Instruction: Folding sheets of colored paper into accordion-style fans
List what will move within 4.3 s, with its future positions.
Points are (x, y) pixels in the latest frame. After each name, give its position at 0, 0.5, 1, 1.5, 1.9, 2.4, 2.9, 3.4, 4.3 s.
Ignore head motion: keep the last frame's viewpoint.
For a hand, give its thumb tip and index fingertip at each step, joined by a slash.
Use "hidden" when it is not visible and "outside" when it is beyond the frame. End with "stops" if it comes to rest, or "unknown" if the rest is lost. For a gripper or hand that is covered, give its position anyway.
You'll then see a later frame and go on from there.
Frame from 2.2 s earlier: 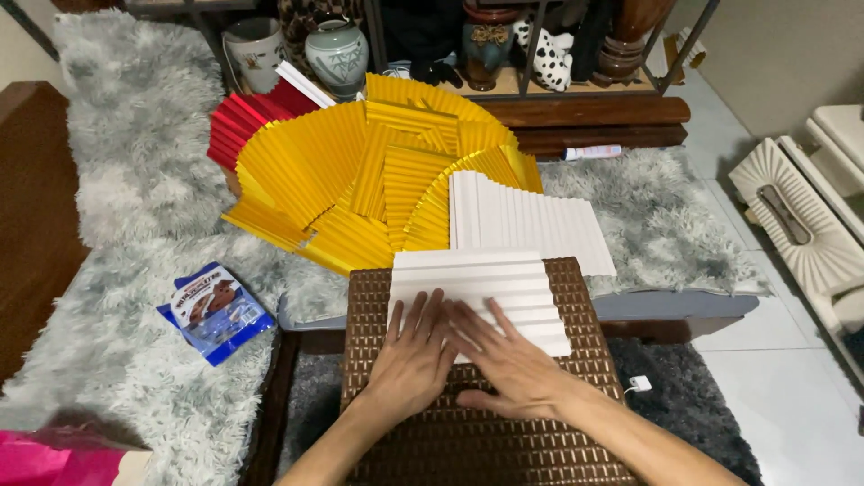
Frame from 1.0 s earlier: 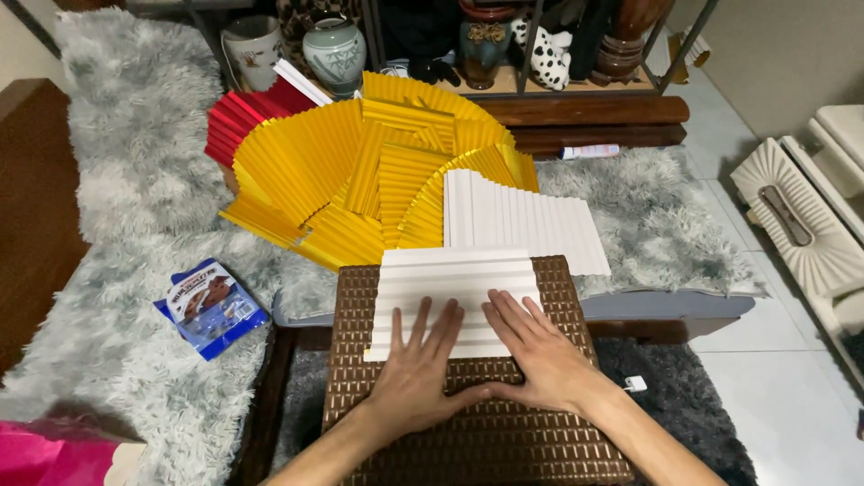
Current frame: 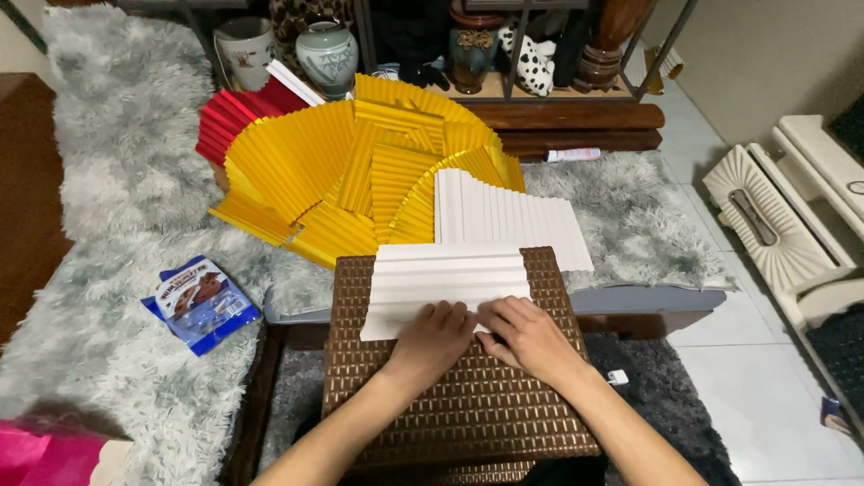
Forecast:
left hand: (460, 334)/(459, 320) (449, 330)/(453, 314) (465, 343)/(474, 321) (475, 347)/(468, 331) (480, 348)/(464, 335) (483, 348)/(469, 331) (459, 346)/(449, 332) (419, 348)/(407, 331) (417, 352)/(413, 332)
right hand: (478, 330)/(486, 324) (508, 337)/(483, 312) (495, 348)/(487, 327) (515, 344)/(508, 323) (531, 345)/(510, 321) (497, 345)/(489, 329) (476, 354)/(469, 328) (471, 340)/(465, 327) (517, 346)/(513, 324)

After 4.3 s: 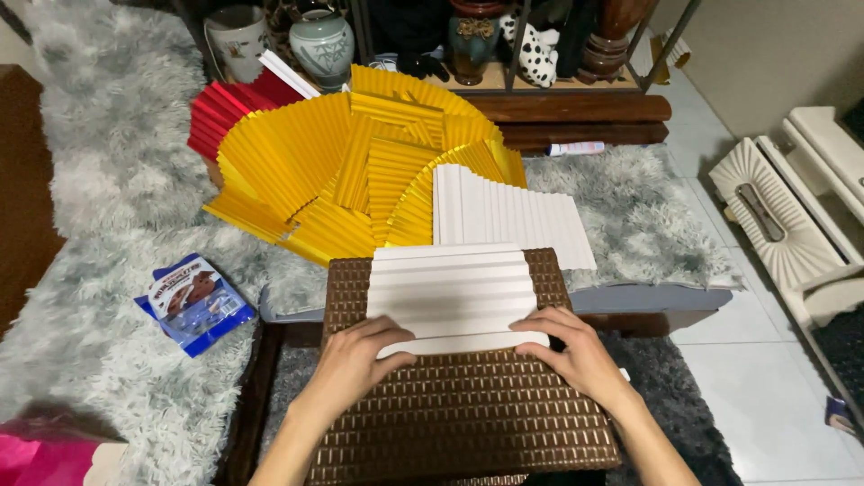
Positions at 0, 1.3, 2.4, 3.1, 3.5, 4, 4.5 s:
pleated gold paper sheet with white back: (452, 298) (448, 294) (448, 291) (444, 287) (434, 283) (438, 284) (464, 268)
left hand: (412, 361)/(409, 340) (395, 350)/(398, 316) (450, 327)/(454, 300) (452, 312)/(451, 308) (437, 301)/(440, 294) (441, 303)/(445, 300) (432, 302)/(434, 289)
right hand: (516, 355)/(513, 331) (504, 340)/(503, 304) (468, 331)/(472, 318) (466, 320)/(466, 299) (527, 291)/(517, 273) (520, 297)/(506, 279) (467, 323)/(478, 307)

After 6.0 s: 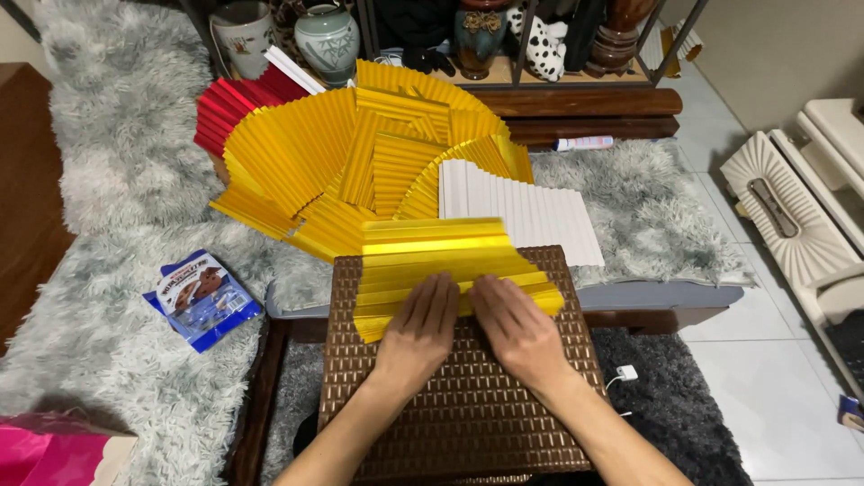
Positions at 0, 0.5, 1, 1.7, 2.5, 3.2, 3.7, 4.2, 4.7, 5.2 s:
pleated gold paper sheet with white back: (445, 270) (437, 269) (464, 257) (448, 274) (448, 283) (443, 285) (437, 286) (440, 286) (448, 284) (447, 280)
left hand: (447, 302)/(454, 285) (433, 298)/(442, 281) (416, 286)/(424, 269) (363, 349)/(396, 312) (466, 363)/(435, 290) (459, 379)/(421, 297) (545, 367)/(516, 286) (444, 363)/(435, 303) (424, 335)/(427, 335) (439, 340)/(445, 334)
right hand: (483, 301)/(474, 292) (503, 293)/(493, 282) (532, 277)/(521, 264) (525, 346)/(494, 328) (532, 366)/(492, 335) (438, 361)/(428, 303) (481, 363)/(472, 302) (471, 361)/(472, 294) (493, 356)/(483, 329) (517, 351)/(512, 331)

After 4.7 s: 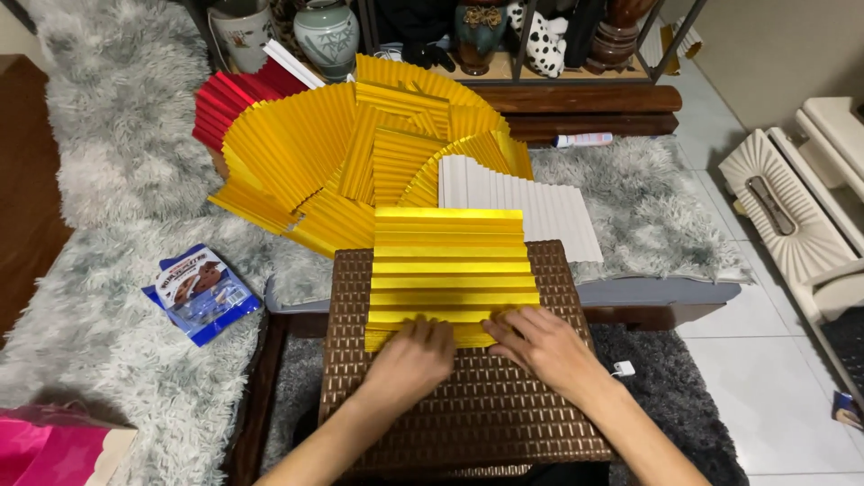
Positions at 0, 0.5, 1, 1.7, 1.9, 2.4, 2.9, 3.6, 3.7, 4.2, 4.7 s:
left hand: (427, 329)/(430, 328) (442, 334)/(449, 328) (443, 343)/(454, 327) (466, 336)/(459, 330) (461, 332)/(454, 335) (435, 341)/(423, 326) (413, 343)/(406, 330) (438, 341)/(431, 328) (438, 342)/(431, 326) (451, 330)/(450, 310) (450, 317)/(450, 310)
right hand: (496, 349)/(486, 323) (520, 345)/(516, 324) (503, 344)/(502, 322) (512, 350)/(474, 311) (484, 351)/(476, 328) (476, 345)/(475, 326) (476, 346)/(474, 327) (477, 342)/(475, 325) (478, 338)/(475, 322) (478, 324)/(477, 316) (474, 318)/(486, 312)

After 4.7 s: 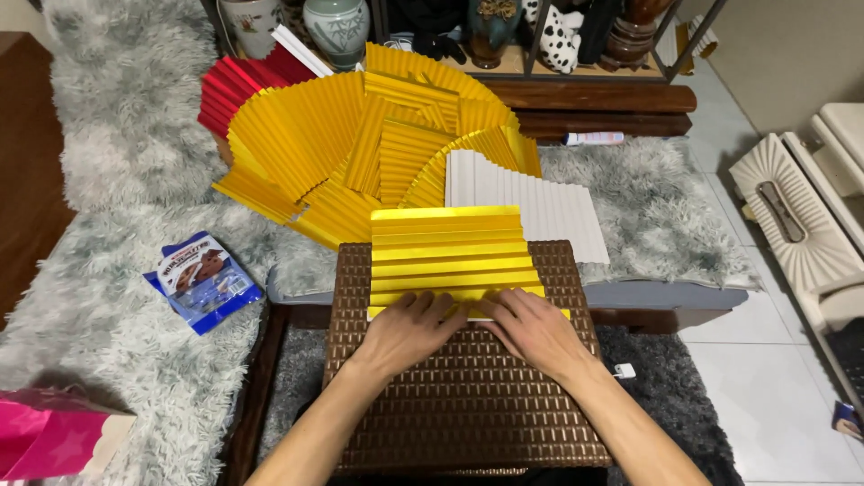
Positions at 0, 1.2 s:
pleated gold paper sheet with white back: (452, 265) (405, 270)
left hand: (455, 315)/(455, 308) (445, 300)/(457, 289)
right hand: (480, 317)/(492, 311) (507, 299)/(502, 289)

